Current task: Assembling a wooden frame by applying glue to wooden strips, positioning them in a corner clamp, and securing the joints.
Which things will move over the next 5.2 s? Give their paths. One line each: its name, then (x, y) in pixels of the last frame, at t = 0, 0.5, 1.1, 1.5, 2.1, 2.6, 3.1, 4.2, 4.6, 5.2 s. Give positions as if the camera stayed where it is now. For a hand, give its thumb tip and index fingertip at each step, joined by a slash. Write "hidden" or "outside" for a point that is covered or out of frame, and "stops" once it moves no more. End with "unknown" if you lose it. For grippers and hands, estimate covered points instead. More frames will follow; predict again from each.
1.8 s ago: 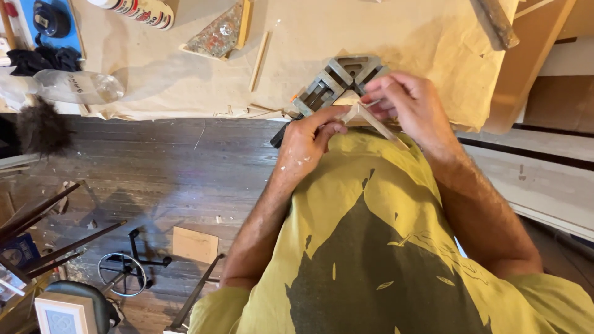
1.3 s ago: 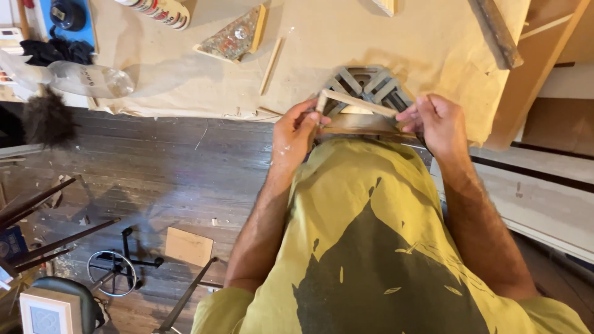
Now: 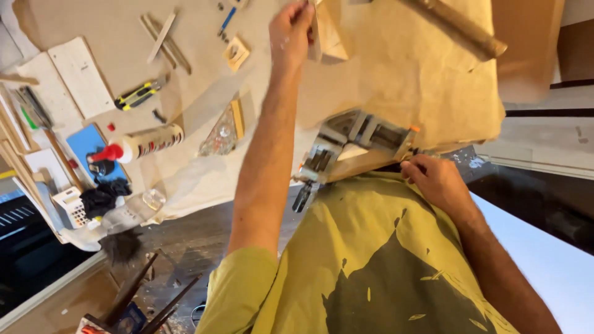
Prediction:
gray metal corner clamp: (353, 137) (355, 131) (352, 118) (341, 120) stops
L-shaped joined wooden frame piece: (277, 56) outside hidden hidden hidden hidden hidden hidden hidden hidden
thin mitered wooden strip: hidden (318, 1) (299, 60) (270, 125) (301, 144) (350, 120) (348, 116) (332, 121) stops
thin mitered wooden strip: (261, 141) (261, 141) (261, 141) (261, 141) (261, 141) (261, 141) (261, 141) (261, 141) (255, 149) (314, 137)
left hand: (310, 7)/(314, 7) (303, 29)/(297, 9) (289, 84)/(289, 76) (273, 135)/(269, 129) (296, 128)/(297, 125) (336, 100)/(342, 100) (296, 115)/(300, 112) (271, 146)/(252, 129) (260, 160)/(259, 150) (303, 143)/(307, 139)
right hand: (405, 164)/(407, 179) (437, 141)/(441, 143) (403, 133)/(394, 88) (351, 131)/(368, 122) (398, 153)/(392, 176) (380, 191)/(376, 209) (374, 184)/(373, 201) (384, 175)/(378, 196) (349, 187)/(354, 189) (339, 199)/(340, 195)

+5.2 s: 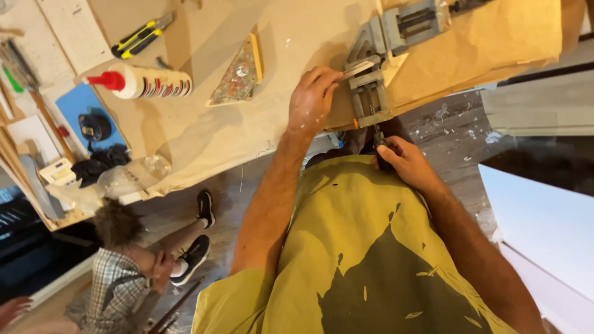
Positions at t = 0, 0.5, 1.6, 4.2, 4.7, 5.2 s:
thin mitered wooden strip: (383, 28) (383, 28) (383, 27) (369, 49) (372, 49) (375, 35)
left hand: (336, 81)/(342, 75) (342, 83)/(347, 79) (385, 13)/(377, 14) (362, 34)/(345, 36) (367, 30)/(353, 34) (352, 36)/(344, 23)
right hand: (378, 149)/(376, 148) (382, 149)/(379, 154) (464, 22)/outside unknown

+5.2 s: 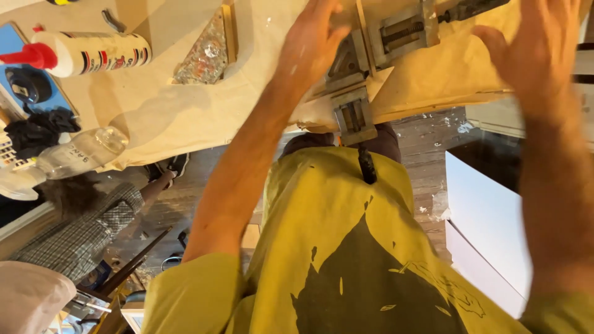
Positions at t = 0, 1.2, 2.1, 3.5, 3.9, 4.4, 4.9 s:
left hand: (346, 29)/(339, 9) (322, 97)/(325, 93) (323, 94)/(325, 91) (324, 94)/(327, 89) (324, 94)/(326, 89) (325, 96)/(327, 93) (324, 95)/(321, 104)
right hand: (472, 32)/outside (365, 155)/(367, 147) (370, 151)/(358, 149) (365, 150)/(352, 159) (356, 152)/(361, 151) (373, 144)/(353, 163) (384, 94)/(401, 80)

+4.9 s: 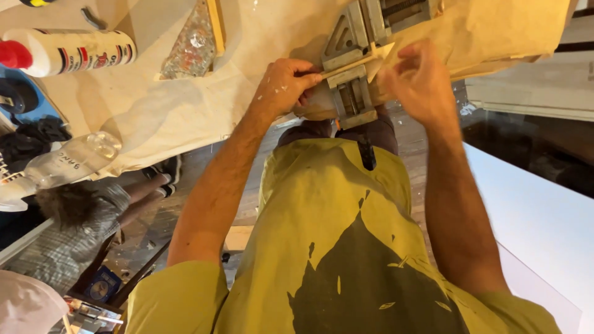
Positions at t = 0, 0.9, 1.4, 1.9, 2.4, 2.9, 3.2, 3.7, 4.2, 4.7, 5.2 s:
gray metal corner clamp: (364, 43) (364, 43) (364, 43) (367, 53) (368, 56) (374, 63) (370, 62) (373, 63) (371, 63) (366, 56) (371, 17)
thin mitered wooden strip: (343, 68) (341, 66) (344, 55) stops
left hand: (319, 77)/(317, 88) (318, 76)/(316, 86) (296, 85)/(299, 88) (347, 148)/(342, 147) (332, 140)/(328, 129) (328, 148)/(326, 140) (321, 143)/(318, 130) (320, 143)/(313, 129) (317, 143)/(310, 128) (323, 141)/(314, 130) (380, 128)/(355, 116)
right hand: (384, 69)/(400, 54) (430, 53)/(415, 67) (482, 45)/(481, 35) (467, 65)/(488, 48) (469, 73)/(479, 67) (462, 85)/(464, 112) (459, 85)/(465, 98) (460, 81)/(469, 112) (458, 73)/(466, 91) (460, 70)/(465, 68) outside

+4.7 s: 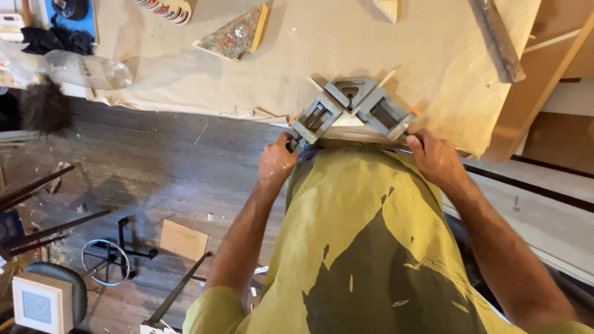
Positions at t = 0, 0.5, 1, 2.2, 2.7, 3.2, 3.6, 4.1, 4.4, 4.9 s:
gray metal corner clamp: (351, 102) (362, 75) stops
wooden-handled hammer: (496, 32) (496, 32) (496, 32) (496, 32) (496, 32) (454, 89) (421, 135) (413, 152) (407, 147) (414, 160)
small metal nail: hidden hidden hidden hidden hidden hidden (361, 143) (378, 152) (374, 151) hidden
left hand: (294, 150)/(291, 140) (340, 152)/(326, 140) outside unknown
right hand: (410, 139)/(415, 140) (444, 64)/(455, 48) (346, 110)/(353, 135) (341, 121)/(340, 140) (281, 107)/(292, 69) (505, 56)/(508, 57) (388, 139)/(386, 142) (382, 156)/(380, 157) (379, 146)/(378, 151) (400, 157)/(394, 168)

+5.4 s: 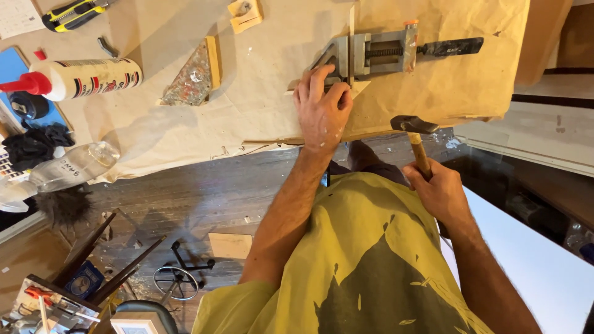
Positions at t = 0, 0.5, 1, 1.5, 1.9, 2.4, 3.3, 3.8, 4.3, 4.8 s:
gray metal corner clamp: (345, 69) (345, 69) (345, 69) (345, 69) (345, 69) (345, 69) (345, 69) (345, 69) (345, 73) (339, 104)
wooden-handled hammer: (421, 160) (406, 147) (377, 121) (374, 119) (413, 132) (400, 136) (385, 128) (384, 123) (477, 7) outside
left hand: (343, 87)/(344, 93) (343, 88)/(343, 95) (345, 97)/(345, 91) (343, 96)/(344, 90) (342, 102)/(329, 75) (343, 100)/(331, 73) (341, 101)/(331, 75) (341, 99)/(330, 75) (334, 107)/(331, 79) (285, 167)/(269, 155)
right hand: (407, 170)/(409, 175) (404, 157)/(402, 155) (375, 134)/(379, 131) (375, 135)/(379, 132) (412, 165)/(414, 151) (413, 182)/(423, 156) (405, 175)/(403, 148) (401, 171)/(400, 145) (473, 35)/(479, 24) (404, 155)/(409, 145)

